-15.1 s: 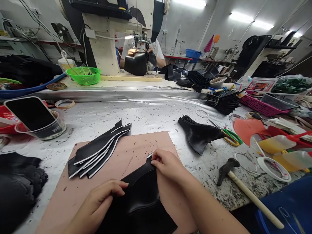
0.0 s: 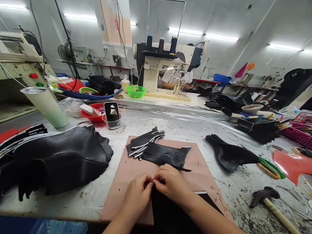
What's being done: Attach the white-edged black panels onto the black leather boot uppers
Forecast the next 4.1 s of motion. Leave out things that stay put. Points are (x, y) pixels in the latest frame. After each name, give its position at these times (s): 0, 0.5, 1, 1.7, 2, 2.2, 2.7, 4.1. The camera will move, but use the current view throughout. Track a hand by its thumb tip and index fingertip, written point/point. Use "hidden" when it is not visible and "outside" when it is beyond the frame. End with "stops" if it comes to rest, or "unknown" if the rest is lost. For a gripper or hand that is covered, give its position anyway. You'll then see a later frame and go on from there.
white-edged black panel: (166, 155) (166, 155) (166, 155) (160, 166) (156, 168) (157, 168) (157, 168) (160, 168)
black leather boot upper: (178, 213) (175, 208) (189, 211) (168, 216) (169, 220) (168, 221) (166, 220) (187, 215)
left hand: (151, 183)/(154, 186) (144, 181)/(148, 185) (160, 218)/(176, 220) outside/(149, 210) (152, 225)/(151, 206) (152, 226)/(151, 206) (151, 230)/(151, 205) (166, 220)/(161, 185)
right hand: (156, 180)/(154, 184) (190, 183)/(189, 191) unknown

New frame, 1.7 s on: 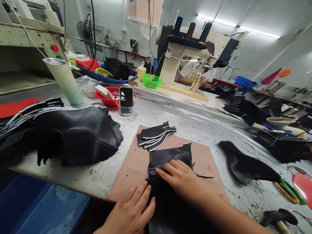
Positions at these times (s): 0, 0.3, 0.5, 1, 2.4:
black leather boot upper: (173, 209) (174, 214) (173, 214) (170, 213) (192, 214)
left hand: (151, 222)/(154, 199) (156, 214)/(156, 196) (156, 215)/(156, 196) (154, 218)/(156, 195) (168, 212)/(167, 178)
right hand: (165, 175)/(158, 170) (162, 179)/(154, 172) (161, 180)/(154, 173) (165, 180)/(157, 172) (193, 175)/(192, 175)

